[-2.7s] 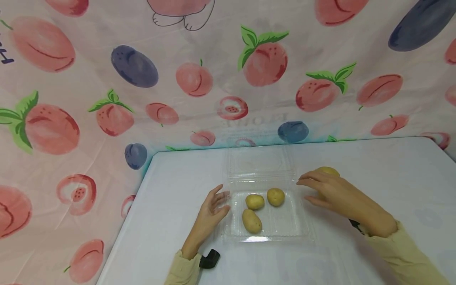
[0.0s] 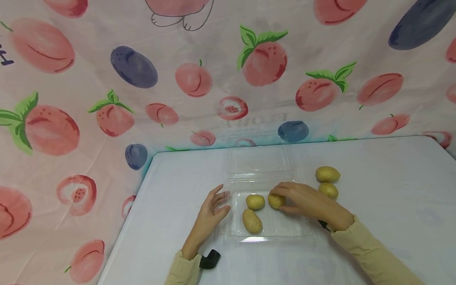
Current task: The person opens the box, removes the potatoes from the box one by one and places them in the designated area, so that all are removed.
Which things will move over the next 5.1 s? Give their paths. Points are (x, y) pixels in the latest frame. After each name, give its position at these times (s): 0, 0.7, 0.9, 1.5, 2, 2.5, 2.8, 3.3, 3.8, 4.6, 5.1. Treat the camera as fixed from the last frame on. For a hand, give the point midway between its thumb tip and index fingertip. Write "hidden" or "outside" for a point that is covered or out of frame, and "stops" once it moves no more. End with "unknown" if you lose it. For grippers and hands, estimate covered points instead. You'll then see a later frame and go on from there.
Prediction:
round yellow potato: (276, 200) (277, 197) (278, 196) (285, 191) (290, 187) (295, 184) (298, 181) (305, 180) (310, 179) (310, 182) (308, 185)
right hand: (277, 202) (278, 198) (279, 197) (285, 193) (291, 190) (296, 186) (298, 184) (307, 183) (312, 182) (310, 184) (308, 187)

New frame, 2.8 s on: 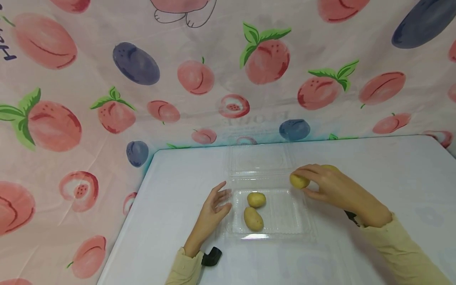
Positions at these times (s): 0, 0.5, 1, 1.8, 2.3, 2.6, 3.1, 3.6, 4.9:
round yellow potato: (299, 180) (306, 178) (311, 177) (311, 180) (309, 183) stops
right hand: (300, 182) (308, 181) (313, 180) (311, 183) (309, 186) (310, 186) (310, 186) (308, 186) (302, 180)

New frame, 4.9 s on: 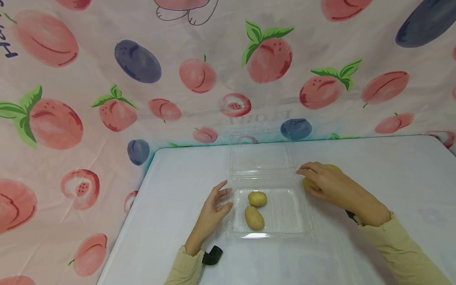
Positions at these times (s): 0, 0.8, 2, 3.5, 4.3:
right hand: (303, 179) (287, 184) (266, 189) (258, 200) (258, 202)

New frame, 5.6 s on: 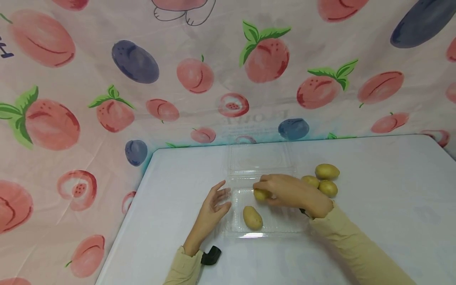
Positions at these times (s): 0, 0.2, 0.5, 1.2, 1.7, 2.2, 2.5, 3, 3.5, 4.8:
small oval yellow potato: (262, 194) (265, 191) (269, 190) (283, 183) (294, 181) (305, 181) (313, 180) (325, 179) (335, 178) (347, 181)
right hand: (262, 196) (263, 195) (268, 194) (281, 187) (293, 185) (303, 183) (312, 181) (322, 183) (333, 180) (347, 184)

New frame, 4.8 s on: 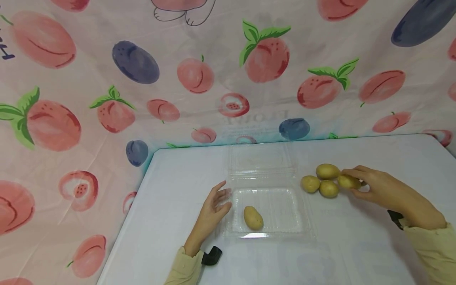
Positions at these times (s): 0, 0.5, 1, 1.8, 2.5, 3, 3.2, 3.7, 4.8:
right hand: (348, 184) (346, 185) (344, 186) (343, 185) (334, 184) (323, 184) (319, 184) (305, 181) (278, 185)

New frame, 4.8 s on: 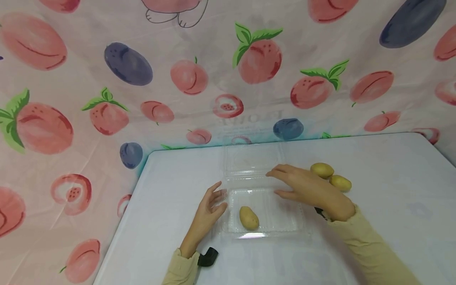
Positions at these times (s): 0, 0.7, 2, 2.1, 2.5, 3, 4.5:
right hand: (272, 185) (261, 188) (249, 196) (249, 198) (246, 202) (244, 207) (245, 218)

